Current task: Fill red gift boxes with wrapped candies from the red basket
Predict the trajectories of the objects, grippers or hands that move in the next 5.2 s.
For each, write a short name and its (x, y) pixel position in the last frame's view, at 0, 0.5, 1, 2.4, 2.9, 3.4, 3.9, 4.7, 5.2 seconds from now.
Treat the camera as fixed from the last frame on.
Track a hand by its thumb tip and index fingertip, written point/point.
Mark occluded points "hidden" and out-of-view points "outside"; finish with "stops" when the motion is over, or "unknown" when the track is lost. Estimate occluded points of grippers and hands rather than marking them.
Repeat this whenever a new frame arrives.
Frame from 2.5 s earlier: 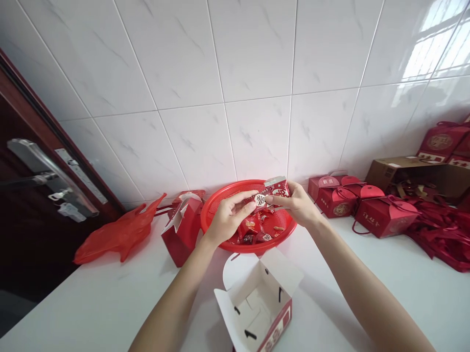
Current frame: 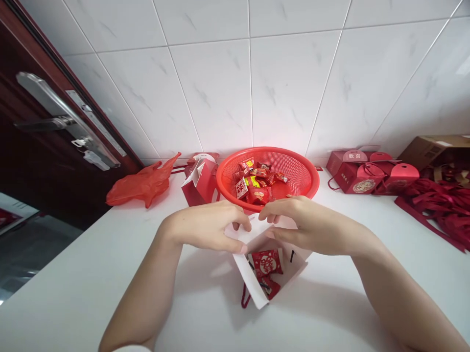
red gift box with cord handles: (270, 264) (269, 259) (270, 266) (276, 267) (273, 263) (289, 261) (317, 255) (409, 209) (412, 195)
right hand: (273, 232)/(263, 232) (295, 239)/(298, 231) (286, 308)/(287, 277) (295, 250)/(285, 232) (291, 246)/(282, 249) (317, 222)/(326, 226) (320, 219)/(314, 210) (403, 174)/(389, 170) (426, 170)/(415, 167)

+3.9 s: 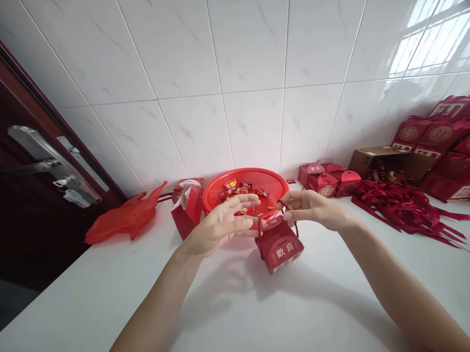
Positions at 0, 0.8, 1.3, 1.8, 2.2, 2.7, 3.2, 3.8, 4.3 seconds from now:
red gift box with cord handles: (279, 243) (344, 204) (357, 194) stops
tall red gift box with window: (188, 212) (188, 212) (188, 212) (188, 212) (188, 212) (191, 215) (180, 234) (238, 244) (238, 244)
left hand: (258, 221)/(261, 202) (284, 216)/(282, 206) (277, 215)/(276, 213) (276, 222)/(277, 219) (189, 209)/(188, 211) (175, 198)/(179, 192) (171, 195)/(176, 201) (234, 204)/(243, 205) (247, 216)/(252, 202)
right hand: (282, 219)/(282, 215) (341, 180)/(334, 178) (363, 175)/(358, 173) (329, 172)/(331, 169) (245, 317)/(251, 318) (249, 315)/(250, 321) (257, 253)/(257, 260) (256, 185)/(258, 189) (257, 191)/(257, 191)

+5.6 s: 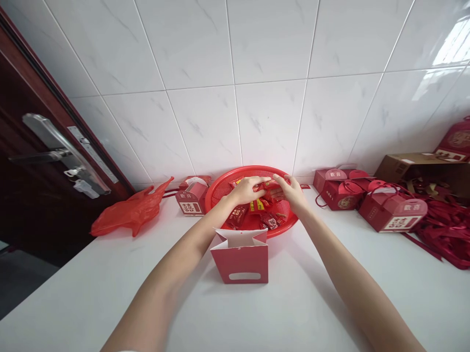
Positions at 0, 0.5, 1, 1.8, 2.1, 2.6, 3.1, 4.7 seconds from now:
large colorful red snack packet: (270, 189) (269, 185) (273, 180) (272, 179) (272, 180) (275, 182) (277, 186) (289, 180)
left hand: (266, 189)/(272, 182) (263, 181)/(260, 188) (258, 173)/(260, 182) (254, 204)/(254, 193) (254, 195)/(257, 189) (250, 188)/(249, 194) (259, 202)/(259, 197) unknown
right hand: (272, 175)/(278, 177) (268, 178)/(271, 185) (274, 173)/(277, 179) (272, 179)/(276, 180) (272, 179)/(274, 180) (274, 176)/(275, 179) (274, 177)/(277, 179) (288, 174)/(291, 175)

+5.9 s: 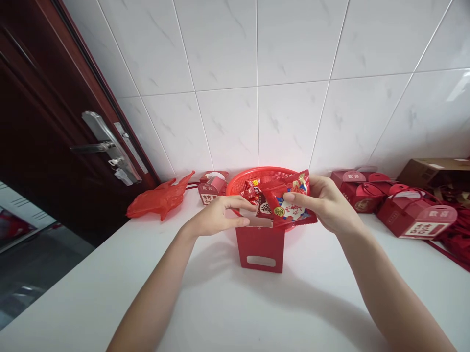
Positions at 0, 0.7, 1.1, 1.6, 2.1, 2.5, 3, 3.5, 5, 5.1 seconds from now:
tall red gift box with window: (261, 244) (263, 243) (264, 245) (269, 263) (275, 262) (275, 262) (276, 263) (276, 250) stops
large colorful red snack packet: (289, 201) (289, 191) (273, 197) (286, 189) (284, 195) (277, 208) (285, 203) (276, 217) stops
small red and white wrapped candy: (264, 207) (261, 261) (261, 261) (263, 286) (270, 282) (270, 281) (270, 281) hidden hidden hidden
left hand: (252, 222)/(258, 213) (256, 218)/(263, 209) (253, 225)/(262, 209) (259, 222)/(268, 217) (265, 227)/(274, 220) (266, 226)/(274, 221) (265, 226)/(275, 220) (272, 230)/(277, 222) (266, 205)/(271, 207) (267, 207)/(273, 211)
right hand: (285, 197)/(282, 187) (287, 180)/(290, 179) (274, 190)/(271, 187) (287, 180)/(285, 177) (285, 185)/(285, 183) (278, 198)/(289, 198) (287, 193)/(292, 187) (272, 214)/(273, 211) (288, 207)/(284, 184) (284, 216)/(280, 191)

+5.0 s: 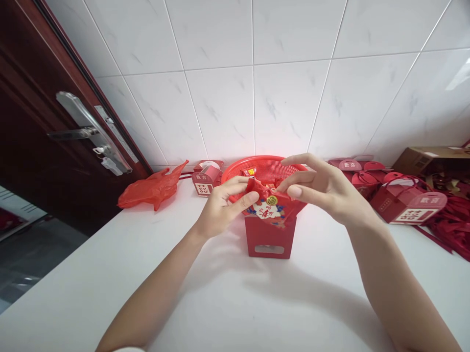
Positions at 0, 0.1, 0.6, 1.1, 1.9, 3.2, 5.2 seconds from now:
tall red gift box with window: (269, 237) (269, 237) (269, 237) (269, 237) (269, 238) (275, 228) (385, 196)
large colorful red snack packet: (272, 204) (269, 204) (283, 185) (270, 202) hidden (275, 247) hidden
left hand: (260, 192)/(266, 195) (262, 194)/(268, 198) (254, 189)/(261, 193) (264, 217)/(270, 207) (255, 235)/(271, 207) (262, 209)/(270, 192) (266, 215)/(269, 212)
right hand: (284, 193)/(280, 170) (279, 202)/(276, 177) (292, 178)/(289, 179) (278, 195)/(277, 188) unknown

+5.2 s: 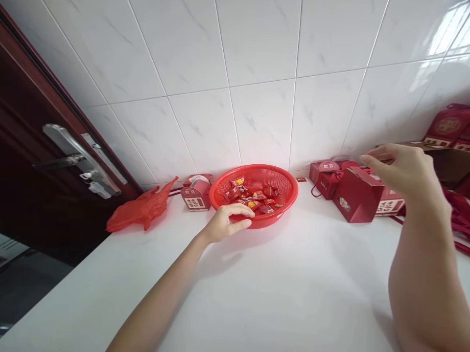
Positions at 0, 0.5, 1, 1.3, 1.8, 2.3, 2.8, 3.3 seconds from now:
red gift box with cord handles: (196, 194) (196, 194) (196, 195) (190, 196) (239, 251) (265, 259) (270, 252) (269, 260)
left hand: (251, 222)/(255, 219) (212, 193)/(213, 190) (186, 195)/(189, 198) (171, 201)/(174, 192) (213, 230)/(242, 218) (241, 249)/(264, 236) (253, 256)/(252, 252) (257, 273)/(251, 236)
right hand: (361, 160)/(363, 162) (305, 196)/(297, 197) (291, 224)/(280, 214) (286, 227)/(277, 216) (253, 246)/(241, 232) (277, 243)/(271, 249) (301, 253)/(280, 228) (303, 265)/(261, 226)

